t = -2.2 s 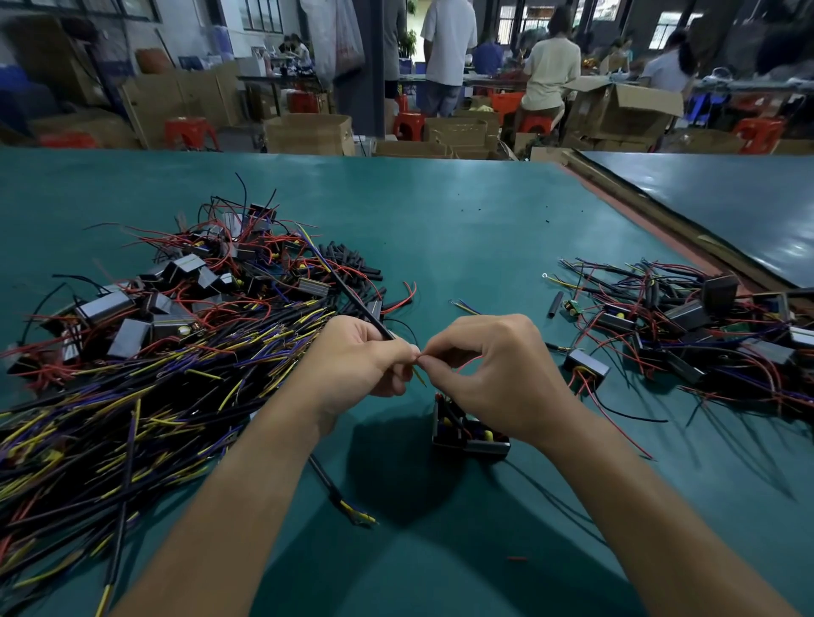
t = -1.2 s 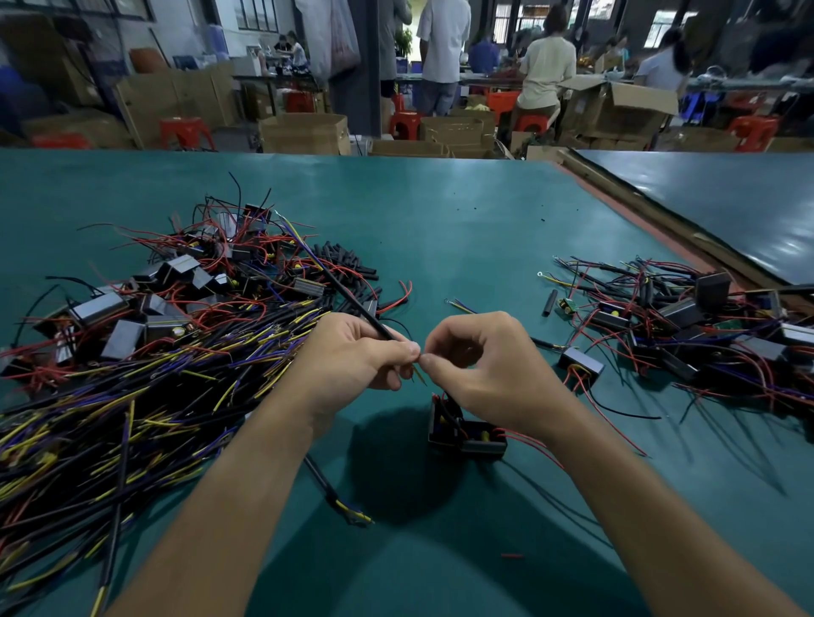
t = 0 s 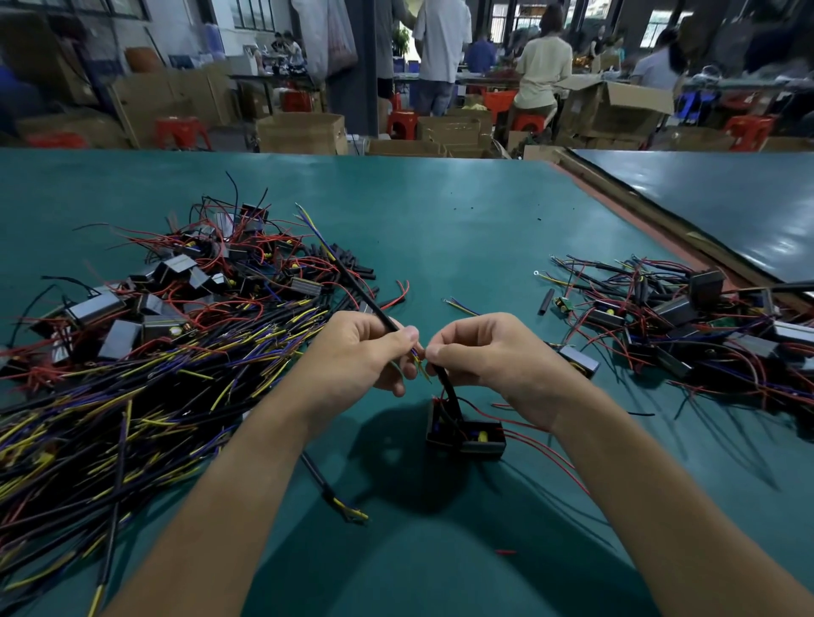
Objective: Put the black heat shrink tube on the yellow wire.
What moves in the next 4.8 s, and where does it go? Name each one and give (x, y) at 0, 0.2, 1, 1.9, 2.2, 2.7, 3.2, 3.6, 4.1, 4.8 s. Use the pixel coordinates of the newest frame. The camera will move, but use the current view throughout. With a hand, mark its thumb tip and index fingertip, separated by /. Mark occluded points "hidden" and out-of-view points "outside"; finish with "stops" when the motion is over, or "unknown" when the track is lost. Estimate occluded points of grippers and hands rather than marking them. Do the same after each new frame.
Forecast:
black sleeved cable with yellow and purple wires: (356, 285) (357, 283) (365, 281) (398, 269) (375, 282) (364, 286) (363, 279) (352, 288) stops
black heat shrink tube: (448, 385) (449, 388) (450, 388) (455, 391) (454, 385) (457, 402) (456, 402) (456, 398) (452, 394) (452, 392)
left hand: (413, 329)/(419, 358) (412, 331)/(418, 359) (415, 334)/(408, 319) (427, 335)/(428, 326) (422, 330)/(418, 336) (427, 340)/(409, 337) (429, 336)/(407, 336) (425, 341)/(424, 348) (425, 345)/(421, 352) (423, 349)/(424, 353)
right hand: (423, 356)/(426, 364) (424, 355)/(426, 365) (433, 357)/(434, 365) (430, 364)/(433, 369) (442, 364)/(443, 361) (432, 374)/(442, 380) (426, 366)/(439, 373) (435, 358)/(440, 367) (435, 358)/(447, 370) (430, 357)/(451, 360)

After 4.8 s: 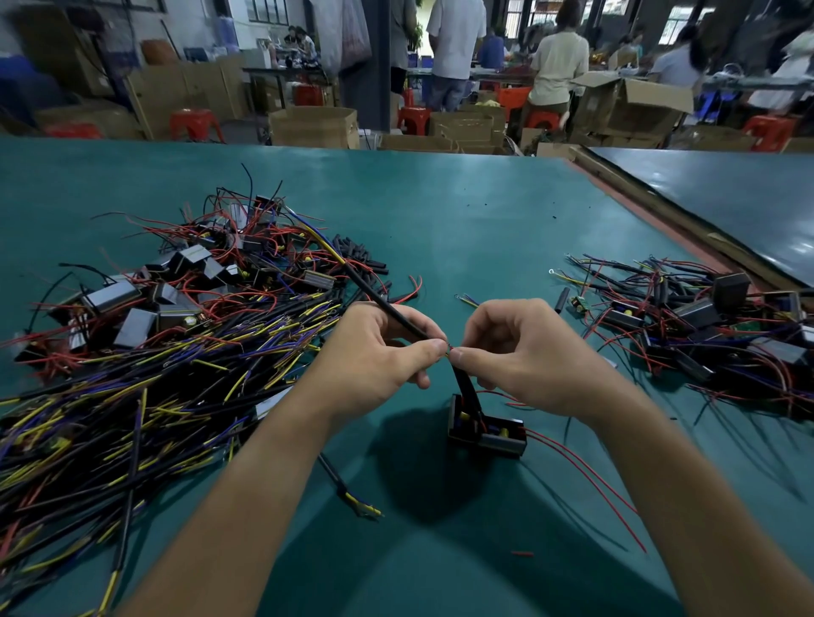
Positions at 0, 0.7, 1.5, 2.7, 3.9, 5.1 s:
black sleeved cable with yellow and purple wires: (364, 285) (364, 293) (375, 298) (367, 294) (369, 301) (379, 296)

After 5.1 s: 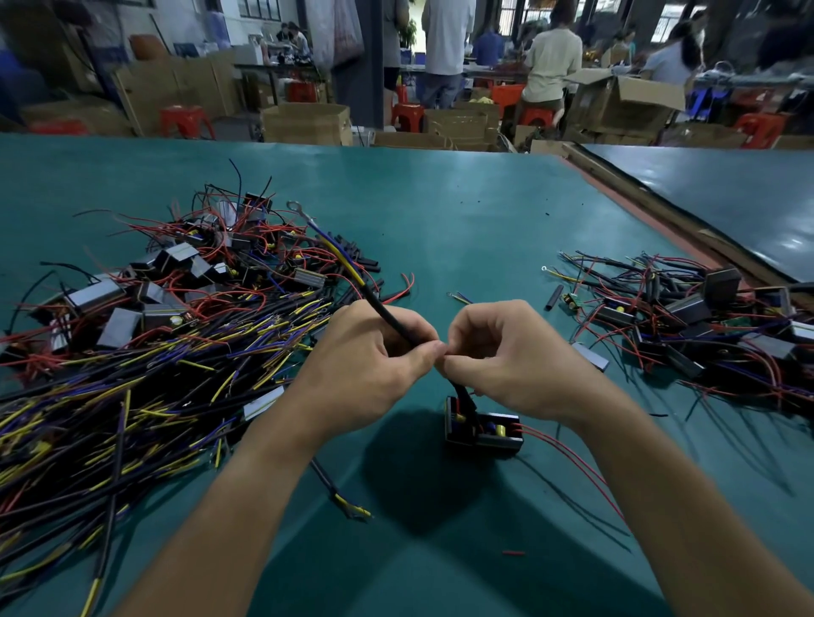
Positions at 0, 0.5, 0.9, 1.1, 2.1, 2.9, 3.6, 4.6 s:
black sleeved cable with yellow and purple wires: (368, 293) (371, 302) (375, 302) (375, 299) (366, 290) (353, 291) (352, 290) (389, 258)
black driver module with red wires: (483, 429) (492, 430) (492, 437) (488, 439) (491, 407) (483, 408) (475, 427) (457, 423)
black heat shrink tube: (463, 397) (471, 398) (474, 401) (471, 393) hidden hidden (457, 383) (442, 352)
left hand: (441, 343)/(437, 357) (445, 348)/(441, 362) (452, 350)/(451, 356) (452, 349)/(448, 362) (436, 342)/(427, 361) (429, 332)/(425, 351) (394, 298)/(385, 296) (423, 319)/(425, 317)
right hand: (437, 361)/(455, 363) (439, 365)/(445, 380) (445, 374)/(454, 384) (457, 367)/(452, 379) (438, 351)/(443, 357) (436, 345)/(442, 357) (440, 353)/(449, 361) (440, 364)/(448, 372)

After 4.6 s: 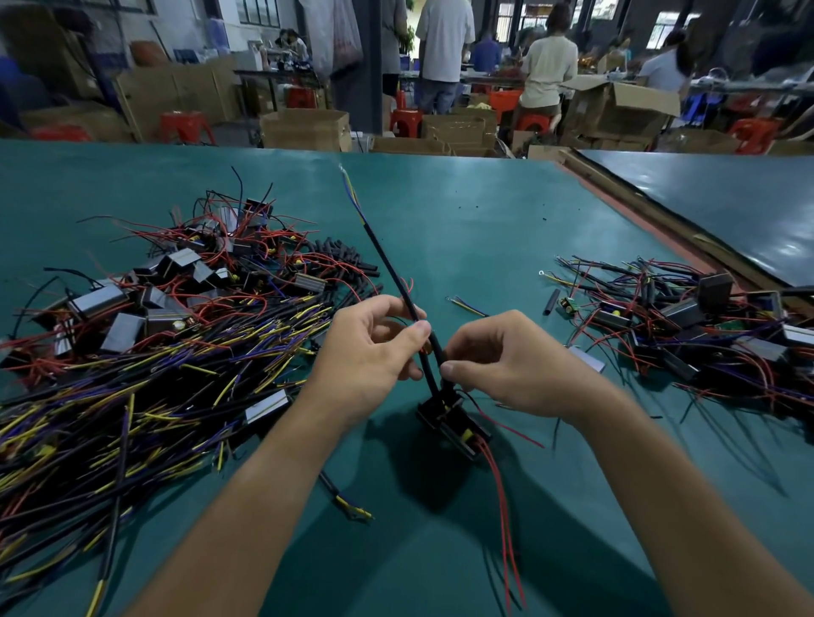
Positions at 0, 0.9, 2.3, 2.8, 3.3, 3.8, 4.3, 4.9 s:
black sleeved cable with yellow and purple wires: (388, 263) (377, 250) (355, 282) (356, 283) (356, 283) (354, 290) (366, 277) (368, 282)
black driver module with red wires: (455, 426) (468, 428) (485, 443) (485, 441) (486, 442) (487, 442) stops
black heat shrink tube: (440, 356) (435, 350) (443, 376) (439, 374) (439, 373) (438, 365) (441, 364) (461, 382)
left hand: (422, 323)/(424, 322) (413, 311)/(421, 314) (432, 347)/(413, 329) (417, 354)/(408, 331) (420, 357)/(408, 336) (416, 334)/(412, 334) (422, 334)/(414, 327) (431, 339)/(418, 325)
right hand: (438, 367)/(446, 376) (433, 358)/(444, 371) (447, 387)/(461, 402) (442, 379)/(447, 389) (442, 377)/(447, 387) (443, 372)/(448, 381) (444, 368)/(449, 380) (434, 351)/(436, 360)

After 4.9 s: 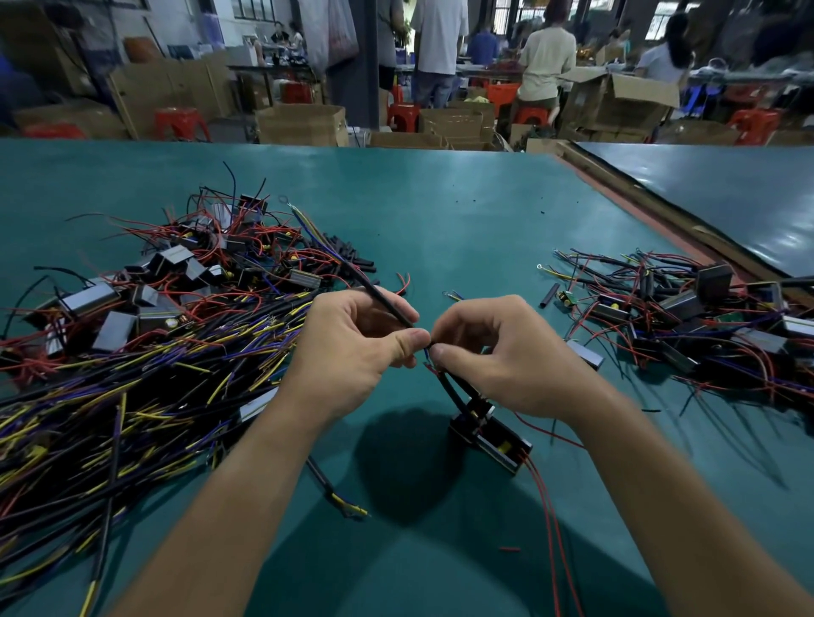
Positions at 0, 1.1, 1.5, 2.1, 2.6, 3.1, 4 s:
black sleeved cable with yellow and purple wires: (362, 279) (416, 264) (409, 270) (440, 261) (440, 262) (451, 255) (475, 250)
black heat shrink tube: (458, 379) (469, 377) (474, 378) (483, 381) stops
left hand: (427, 335)/(414, 322) (447, 372)/(441, 365) (459, 367)/(461, 366) (472, 369)/(469, 365) (474, 373)/(477, 373) (477, 363)/(454, 343) (482, 377)/(458, 357)
right hand: (430, 348)/(433, 356) (444, 341)/(452, 348) (451, 345)/(459, 347) (460, 347)/(468, 338) (458, 351)/(473, 339) (459, 343)/(471, 333) (465, 344)/(482, 337)

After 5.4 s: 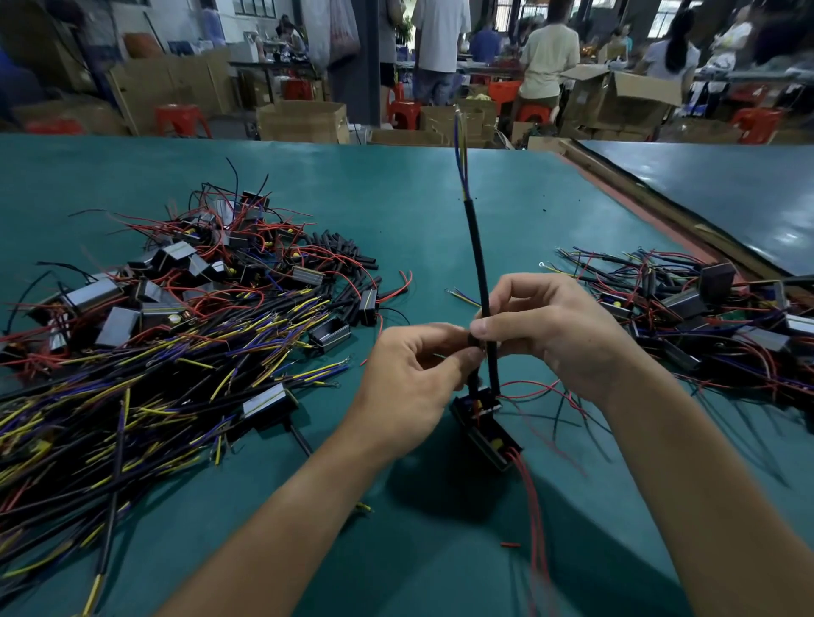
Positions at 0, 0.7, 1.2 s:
black sleeved cable with yellow and purple wires: (476, 239) (468, 240) (458, 238)
black driver module with red wires: (486, 431) (448, 438) (442, 435)
black heat shrink tube: (492, 365) (466, 364) (464, 361)
left hand: (479, 353)/(495, 348) (460, 341)/(478, 327) (459, 339)/(468, 331)
right hand: (471, 337)/(494, 320) (462, 316)/(460, 322) (461, 304)/(452, 315)

